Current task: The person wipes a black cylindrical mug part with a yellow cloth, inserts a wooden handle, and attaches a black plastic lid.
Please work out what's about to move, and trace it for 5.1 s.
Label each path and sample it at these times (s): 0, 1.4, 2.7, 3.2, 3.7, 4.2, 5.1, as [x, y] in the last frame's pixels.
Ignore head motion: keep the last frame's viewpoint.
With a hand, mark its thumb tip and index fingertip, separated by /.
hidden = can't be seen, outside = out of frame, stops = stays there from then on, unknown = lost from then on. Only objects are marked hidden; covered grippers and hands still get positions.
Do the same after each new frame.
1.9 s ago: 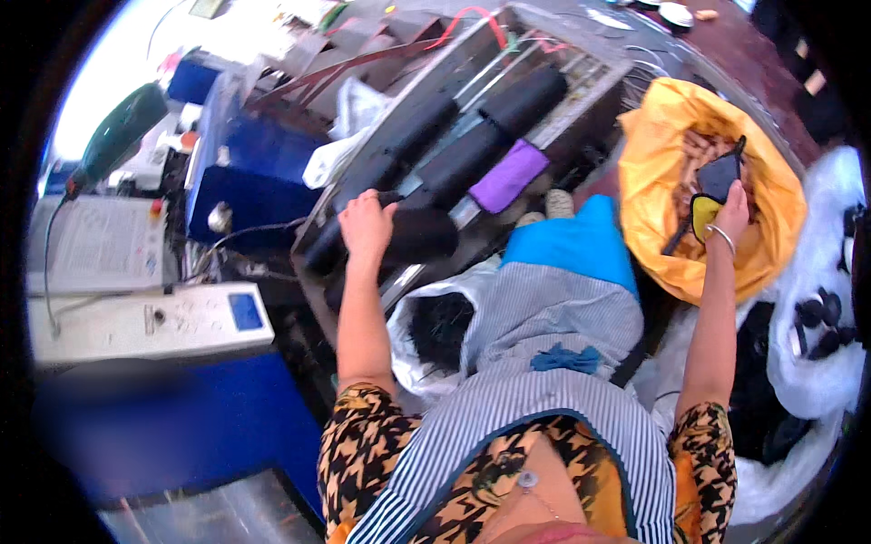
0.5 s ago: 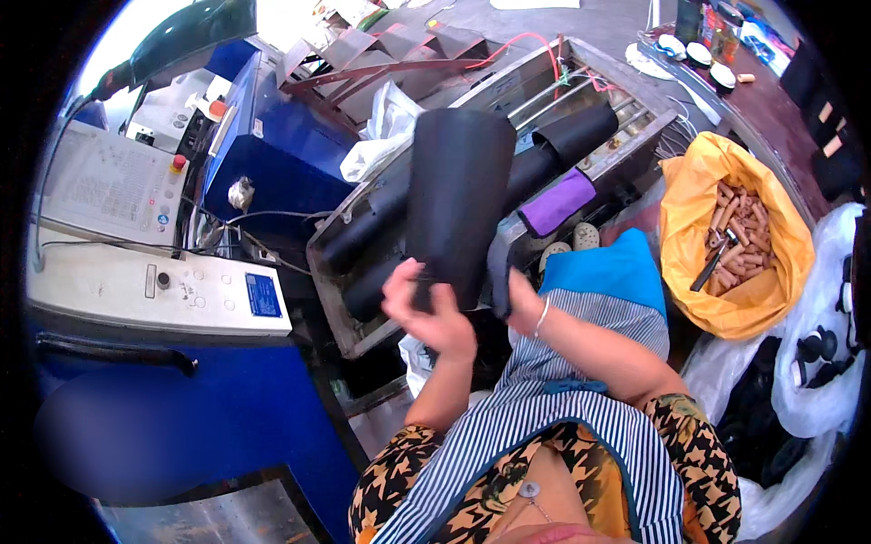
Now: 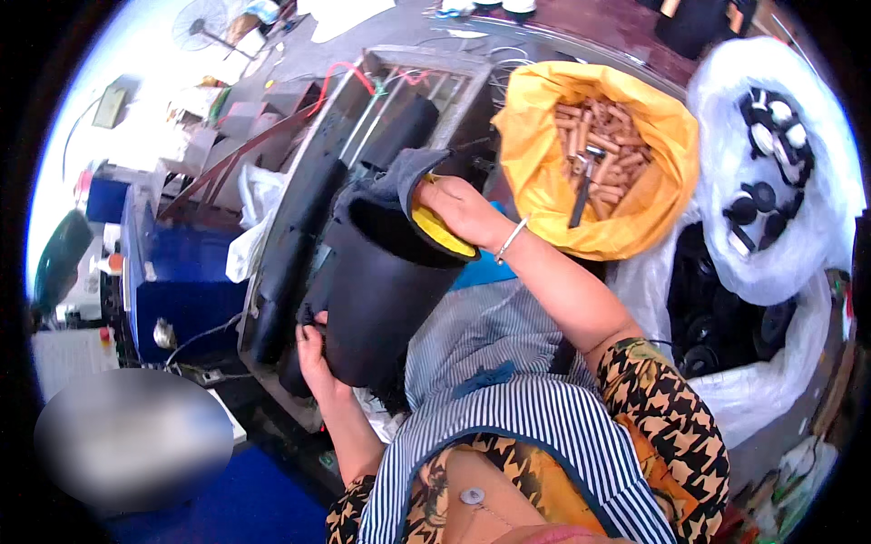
black plastic jug body: [385, 288] [469, 269] [484, 271] [485, 280] [366, 259] [379, 280] [453, 262]
yellow and grey cloth: [425, 201] hidden [620, 187] stops
wooden handle: hidden [568, 181] [466, 306] [450, 279] [407, 253] [374, 233] [400, 231]
small hammer: [582, 190] [582, 190] [582, 190] [582, 190] [594, 168] [376, 197] [581, 190]
left hand: [309, 329]/[319, 316] [408, 304]/[396, 291] [457, 318]/[439, 307] [427, 315]/[412, 304] [380, 256]/[395, 249] [363, 253]/[374, 241] [372, 277]/[390, 273]
right hand: [417, 197]/[405, 203] [567, 198]/[571, 177] [453, 313]/[471, 308] [577, 193]/[595, 177] [584, 196]/[596, 184] [418, 211]/[413, 189] [559, 216]/[557, 197]

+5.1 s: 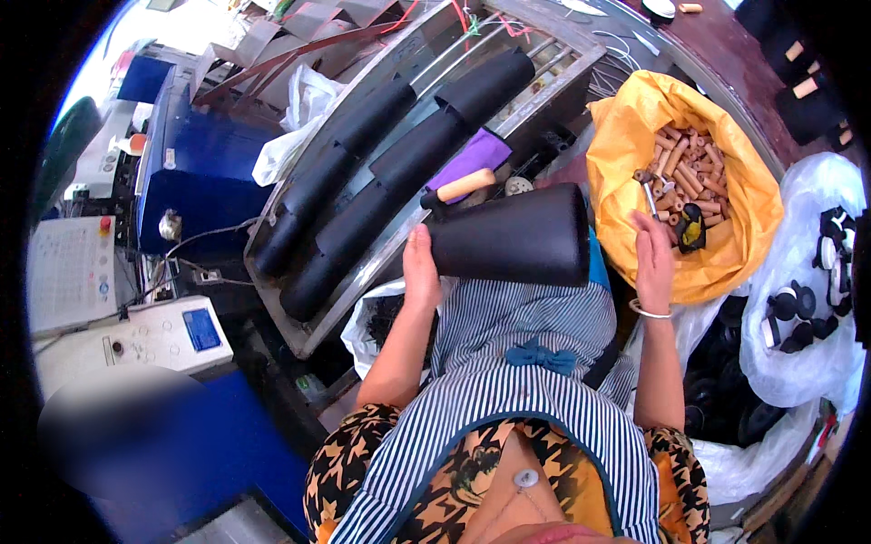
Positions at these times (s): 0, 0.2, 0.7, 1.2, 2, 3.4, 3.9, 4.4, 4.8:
black plastic jug body: [510, 237] [528, 256] [570, 280] [570, 271] [560, 235] [562, 210] [554, 199] [609, 173] [588, 296]
wooden handle: [465, 185] [496, 211] [501, 246] [492, 232] [491, 259] [511, 252] [506, 242] [529, 254] [518, 261]
black and white lid: hidden hidden hidden hidden hidden [624, 264] [627, 240] hidden hidden
left hand: [420, 224]/[439, 225] [450, 259]/[443, 252] [464, 263]/[469, 243] [471, 252]/[470, 240] [501, 264]/[505, 266] [542, 243]/[557, 247] [533, 234]/[543, 235] [559, 254]/[552, 244] [476, 272]/[476, 247]
right hand: [638, 236]/[641, 216] [601, 253]/[597, 228] [768, 266]/[780, 259] [796, 294]/[794, 276] [806, 299]/[807, 297] [622, 285]/[618, 231] [604, 295]/[642, 217] [617, 256]/[590, 247] [720, 321]/[723, 315]

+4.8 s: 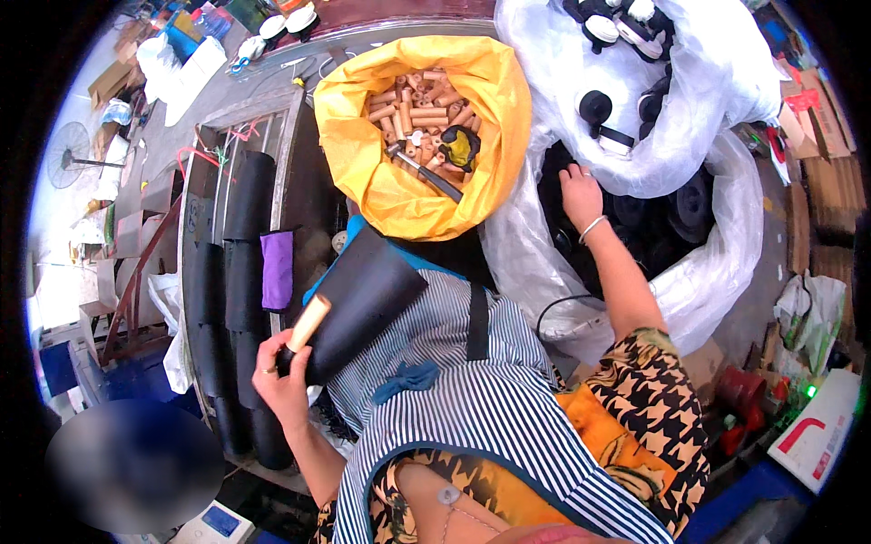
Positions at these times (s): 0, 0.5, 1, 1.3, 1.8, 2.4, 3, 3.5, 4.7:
black plastic jug body: [358, 305] [360, 298] [305, 327] [311, 345] [305, 329] [341, 332] [363, 9] outside outside
wooden handle: [309, 322] [310, 314] [244, 348] [238, 322] [241, 354] [402, 383] [427, 27] outside outside
round black base cap: hidden hidden [377, 248] [371, 299] [392, 256] [423, 248] hidden hidden hidden
white plastic bag of lids: [633, 84] [633, 84] [633, 84] [633, 84] [633, 84] [633, 84] [633, 84] [633, 84] [636, 43]
left hand: [301, 351]/[281, 338] [304, 348]/[287, 332] [254, 379]/[248, 357] [247, 342]/[260, 327] [253, 384]/[242, 369] [353, 419]/[356, 402] [334, 277]/[326, 262] [337, 303]/[331, 298] [329, 304]/[323, 303]
right hand: [565, 183]/[563, 176] [546, 200]/[551, 178] [409, 280]/[383, 228] [424, 374]/[376, 312] [414, 280]/[380, 235] [395, 215]/[379, 231] [413, 33]/[408, 42] outside outside

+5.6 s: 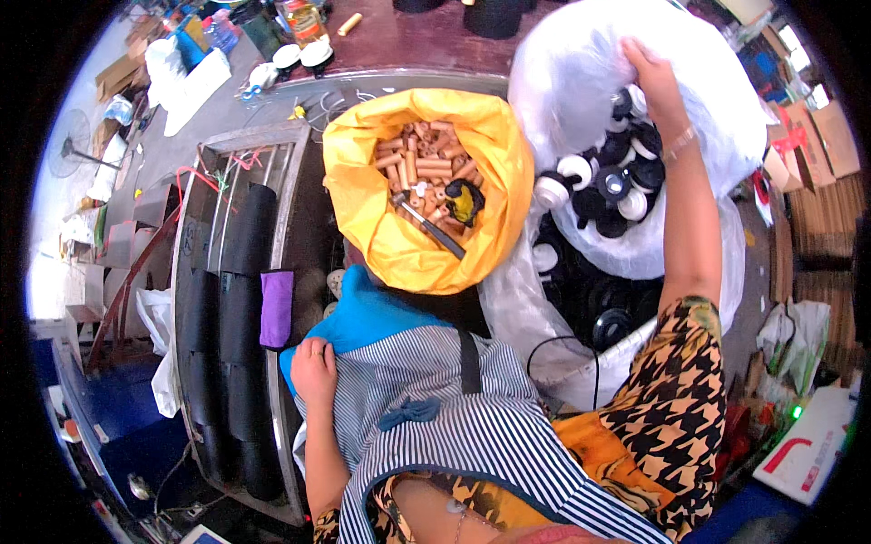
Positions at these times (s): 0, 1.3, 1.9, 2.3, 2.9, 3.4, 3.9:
white plastic bag of lids: [629, 136] [633, 122] [561, 150] stops
black plastic jug body: hidden hidden hidden hidden [390, 508] [385, 495] [426, 506]
left hand: [331, 346]/[325, 348] [339, 340]/[334, 340] [304, 355]/[300, 350] [331, 465]/[334, 462] [381, 486]/[384, 485] [378, 494]/[374, 497] [444, 538]/[448, 531]
right hand: [632, 39]/[621, 38] [541, 43]/[551, 26] [329, 383]/[310, 378] [324, 403]/[322, 399] [307, 392]/[309, 386] [308, 390]/[308, 385] [308, 397]/[307, 393]

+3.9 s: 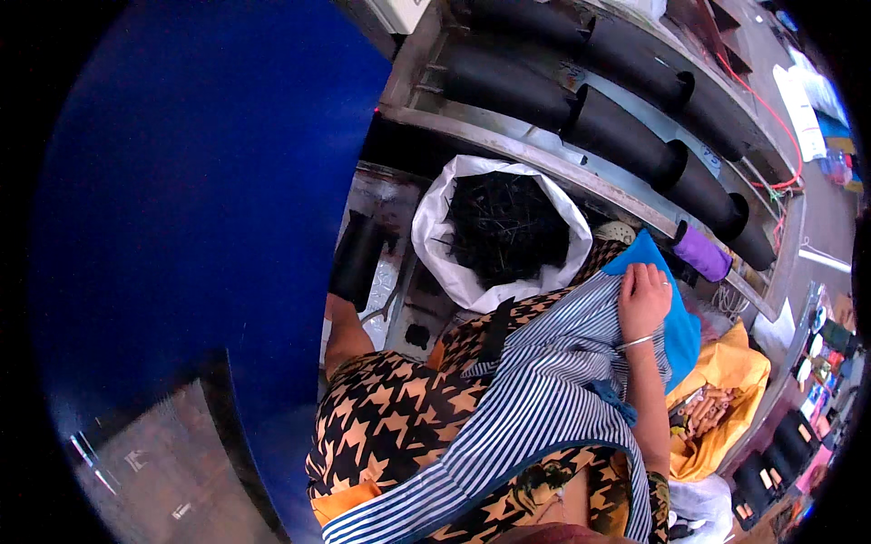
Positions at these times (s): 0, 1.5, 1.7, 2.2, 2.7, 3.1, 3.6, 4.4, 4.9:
black plastic jug body: [359, 258] [529, 251] [531, 255] [535, 236] [789, 203] [772, 181] stops
black plastic jug body: [719, 120] [719, 120] [719, 120] [719, 120] [719, 120] [719, 120] [719, 120] [766, 117] [676, 209]
left hand: [315, 282]/[321, 283] [493, 186]/[506, 200] [504, 188]/[514, 205] [497, 175]/[512, 188] [758, 169]/[754, 157] [764, 164]/[757, 146] [739, 148]/[742, 134] [765, 98]/[770, 80] [671, 199]/[683, 177]
right hand: [631, 270]/[635, 271] [538, 310]/[549, 276] [533, 317]/[547, 281] [627, 301]/[636, 294] [638, 309]/[643, 305] [632, 313]/[641, 308] [632, 308]/[643, 303] stops

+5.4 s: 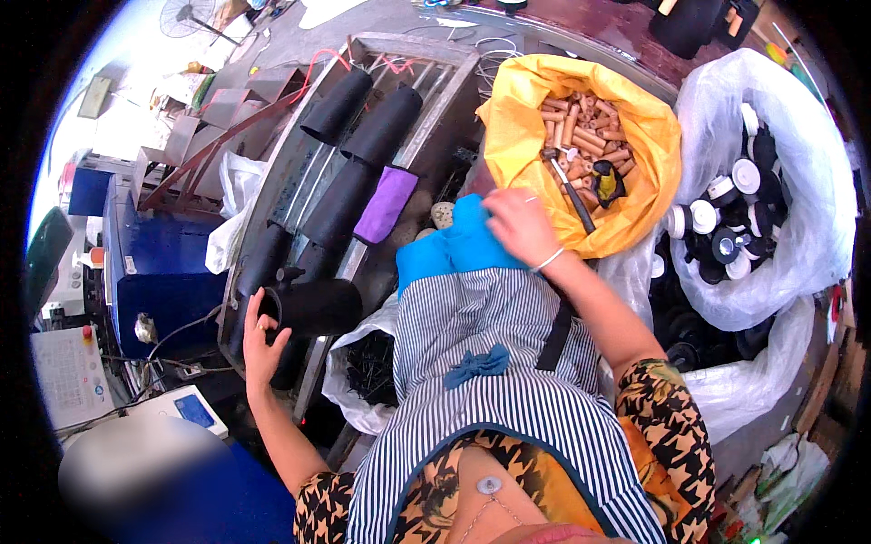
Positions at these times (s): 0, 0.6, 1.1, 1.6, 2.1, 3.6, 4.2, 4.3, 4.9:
yellow and grey cloth: [607, 182] [607, 174] [428, 191] [300, 343] [312, 323] hidden [609, 190] stops
black plastic jug body: [316, 307] [313, 306] [308, 301] [292, 293] [264, 284] [444, 279] [458, 283] [456, 283] [469, 276]
wooden handle: hidden hidden hidden hidden hidden hidden [415, 289] [419, 294] [430, 306]
left hand: [286, 329]/[272, 331] [290, 285]/[265, 275] [288, 311]/[271, 306] [293, 360]/[267, 360] [310, 354]/[293, 362] [338, 296]/[368, 287] [377, 308]/[384, 298] [385, 315]/[388, 302] [416, 324]/[402, 307]
right hand: [496, 222]/[491, 205] [597, 178]/[619, 173] [459, 197]/[463, 176] [342, 368]/[328, 362] [345, 346]/[308, 324] [585, 166]/[587, 167] [439, 291]/[427, 269] [440, 297]/[422, 275] [427, 311]/[430, 299]

